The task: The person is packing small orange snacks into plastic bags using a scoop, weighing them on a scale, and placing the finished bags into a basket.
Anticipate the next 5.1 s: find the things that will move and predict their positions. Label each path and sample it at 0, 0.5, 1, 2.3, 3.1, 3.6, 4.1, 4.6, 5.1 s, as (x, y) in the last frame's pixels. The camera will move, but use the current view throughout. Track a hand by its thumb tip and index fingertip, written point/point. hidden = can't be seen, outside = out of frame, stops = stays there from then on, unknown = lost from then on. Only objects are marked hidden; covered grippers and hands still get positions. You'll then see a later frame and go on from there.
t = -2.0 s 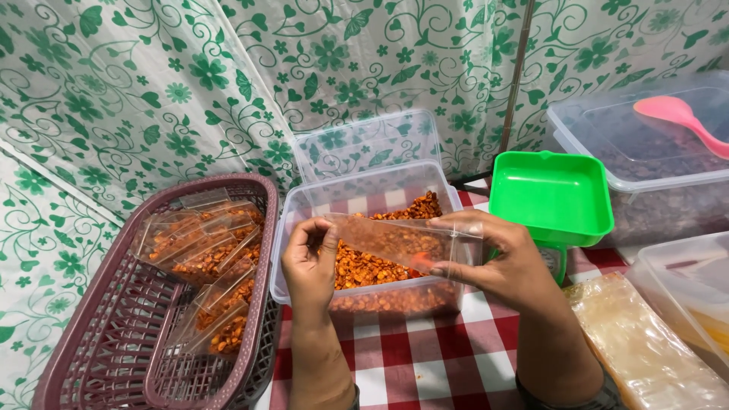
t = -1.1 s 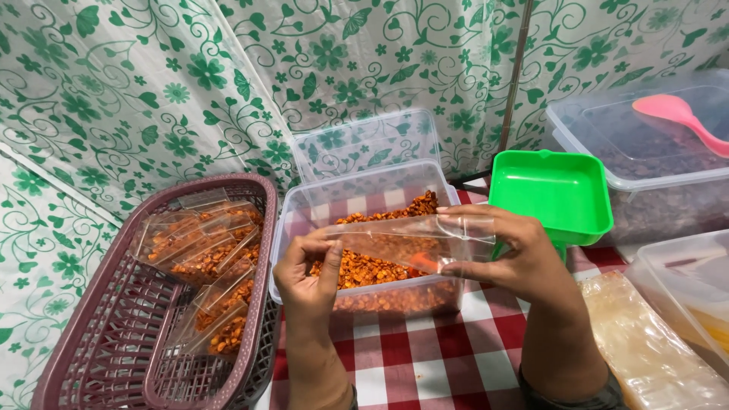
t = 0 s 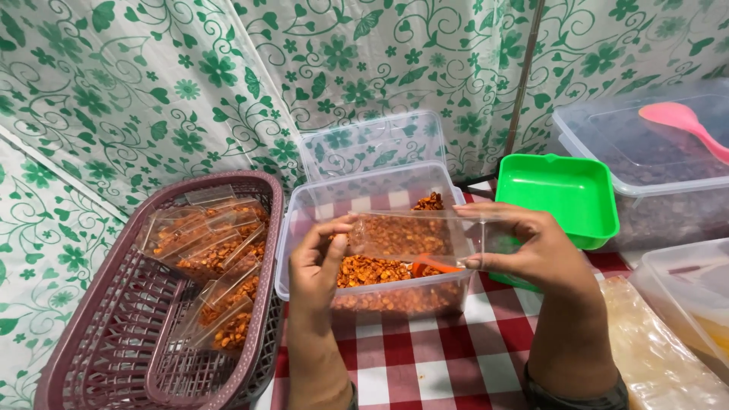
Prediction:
clear plastic zip bag: (415, 237) (415, 253) (414, 249) (394, 243) (310, 243) (309, 246) (303, 242) (307, 234) (311, 229)
orange plastic scoop: (433, 265) (433, 265) (433, 265) (433, 265) (433, 265) (418, 268) (418, 262) (391, 264) (382, 267)
left hand: (342, 238)/(352, 233) (361, 250)/(356, 249) (345, 241)/(353, 248) (438, 267)/(420, 220) (355, 238)/(290, 212) (356, 245)/(290, 213) (347, 240)/(283, 209) (353, 239)/(292, 202) (353, 235)/(293, 198)
right hand: (466, 264)/(462, 219) (473, 271)/(457, 229) (469, 272)/(457, 225) (413, 268)/(414, 226) (449, 237)/(444, 217) (431, 264)/(445, 265) (440, 247)/(441, 248) (396, 251)/(399, 248) (377, 258)/(393, 261)

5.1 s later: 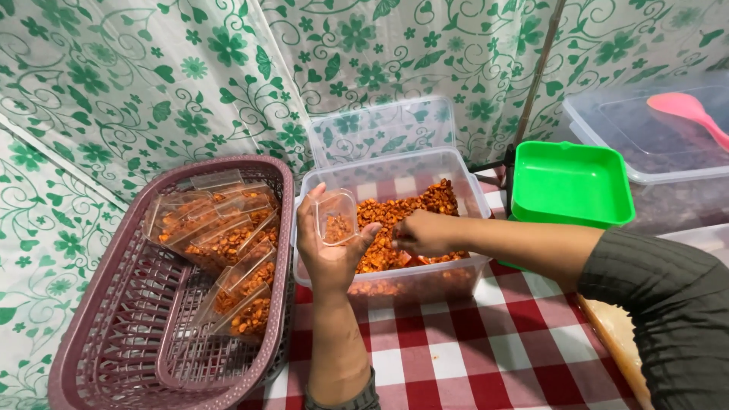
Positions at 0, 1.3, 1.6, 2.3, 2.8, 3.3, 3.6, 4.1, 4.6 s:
clear plastic zip bag: (337, 219) (388, 210) (364, 204) (325, 222) (328, 223) (384, 218) (391, 212) (366, 202) (329, 221)
orange plastic scoop: (407, 256) (419, 152) (385, 197) (402, 214) (410, 222) (452, 140) (451, 132) (384, 193) hidden
left hand: (380, 224)/(319, 187) (430, 226)/(389, 194) (395, 214)/(375, 185) (358, 229)/(317, 202) (359, 227)/(322, 203) (415, 228)/(383, 194) (423, 217)/(388, 188) (395, 215)/(375, 181) (362, 225)/(322, 198)
right hand: (392, 246)/(407, 249) (404, 121)/(405, 124) (362, 253)/(358, 241) (375, 248)/(381, 247) (396, 197)/(400, 212) (450, 89)/(452, 96) (439, 79)/(442, 82) (365, 252)/(355, 247) (371, 203)/(367, 201)

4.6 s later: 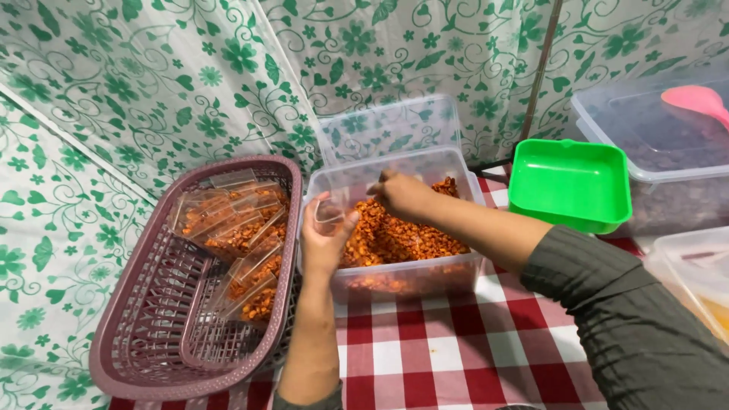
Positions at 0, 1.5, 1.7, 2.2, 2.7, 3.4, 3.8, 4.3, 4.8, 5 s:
clear plastic zip bag: (333, 215) (382, 207) (370, 198) (342, 220) (346, 219) (376, 206) (360, 193) (339, 219) stops
orange plastic scoop: hidden hidden (377, 194) (413, 200) (404, 230) (425, 132) (368, 180) (390, 205) (405, 221) (410, 209)
left hand: (363, 220)/(327, 194) (406, 218)/(389, 186) (402, 216)/(387, 185) (375, 227)/(340, 198) (377, 225)/(345, 197) (404, 214)/(376, 184) (369, 179)/(379, 173) (372, 227)/(336, 199) (370, 223)/(338, 197) (369, 220)/(340, 195)
right hand: (376, 199)/(373, 197) (369, 189)/(376, 173) (357, 256)/(351, 248) (402, 226)/(404, 228) (390, 213)/(394, 222) (431, 72)/(431, 89) (351, 238)/(351, 224) (394, 218)/(399, 223) (388, 203)/(396, 216) (398, 164)/(400, 177)

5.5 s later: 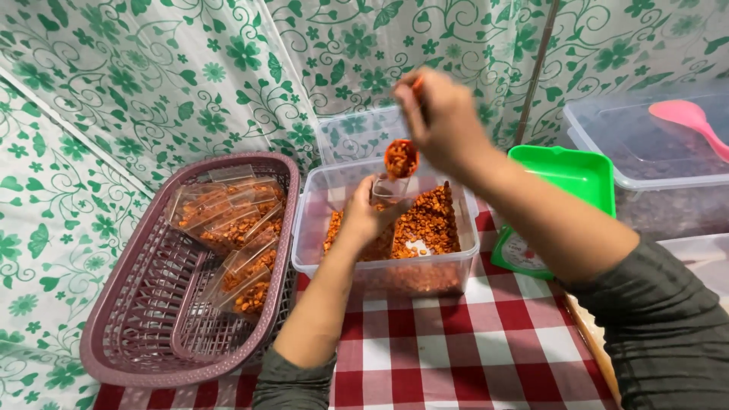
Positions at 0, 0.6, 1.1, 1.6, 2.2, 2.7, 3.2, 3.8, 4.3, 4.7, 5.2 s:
clear plastic zip bag: (387, 200) (362, 214) (345, 202) (360, 214) (359, 214) (339, 212) (382, 230) (565, 140) (558, 153) stops
orange plastic scoop: (406, 137) (407, 175) (418, 157) (432, 136) (400, 169) (439, 251) (407, 262) stops
left hand: (413, 202)/(390, 178) (367, 185)/(347, 163) (363, 189)/(330, 159) (380, 197)/(357, 173) (381, 201)/(348, 174) (357, 203)/(319, 173) (408, 251)/(374, 188) (413, 261)/(371, 192) (381, 286)/(347, 241) (380, 293)/(346, 251) (449, 354)/(463, 353)
right hand: (397, 94)/(395, 101) (410, 170)/(407, 166) (398, 234)/(406, 242) (454, 90)/(448, 105) (407, 187)/(403, 182) (452, 253)/(437, 254) (432, 247)/(423, 193) (548, 173)/(574, 108) (550, 167)/(577, 129) (547, 171)/(617, 111) (475, 382)/(460, 344)

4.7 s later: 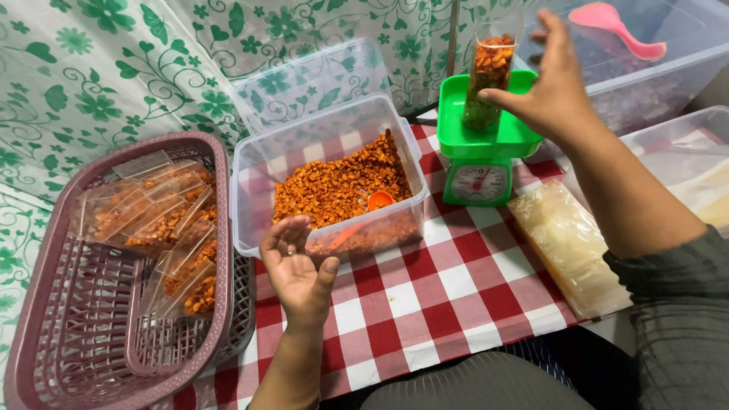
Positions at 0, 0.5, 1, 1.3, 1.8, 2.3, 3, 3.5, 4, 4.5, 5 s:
clear plastic zip bag: (490, 77) (490, 77) (490, 77) (490, 77) (485, 79) (487, 79) (495, 98) (423, 289) (430, 295) stops
left hand: (330, 261)/(285, 224) (416, 302)/(428, 298) (385, 345)/(385, 345) (344, 333)/(350, 314) (371, 327)/(370, 304) (379, 333)/(377, 311) (380, 323)/(378, 299) (422, 309)/(408, 265) (422, 297)/(418, 282) (419, 295)/(419, 289) (423, 295)/(421, 293)
right hand: (482, 94)/(542, 14) (445, 320)/(425, 289) (326, 209)/(311, 208) (451, 55)/(467, 12) (467, 77)/(533, 12) (462, 69)/(517, 13) (487, 93)/(508, 37) (424, 306)/(405, 272) (430, 306)/(421, 278) (430, 294)/(424, 281) (440, 272)/(435, 264)

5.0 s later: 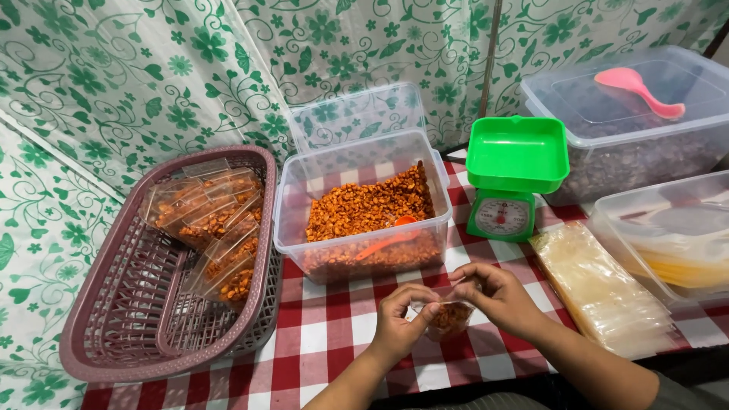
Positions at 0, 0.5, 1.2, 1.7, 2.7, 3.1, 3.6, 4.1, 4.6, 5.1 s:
left hand: (439, 305)/(437, 304) (441, 313)/(439, 304) (439, 313)/(438, 310) (439, 315)/(438, 311) (427, 312)/(423, 308) (426, 314)/(422, 310) (423, 314)/(420, 310) stops
right hand: (457, 289)/(452, 282) (449, 313)/(448, 291) (448, 316)/(450, 299) (447, 317)/(449, 302) (455, 312)/(459, 294) (463, 313)/(466, 294) (465, 313)/(467, 295) (467, 312)/(469, 297) (471, 310)/(471, 298) (475, 309)/(473, 299)

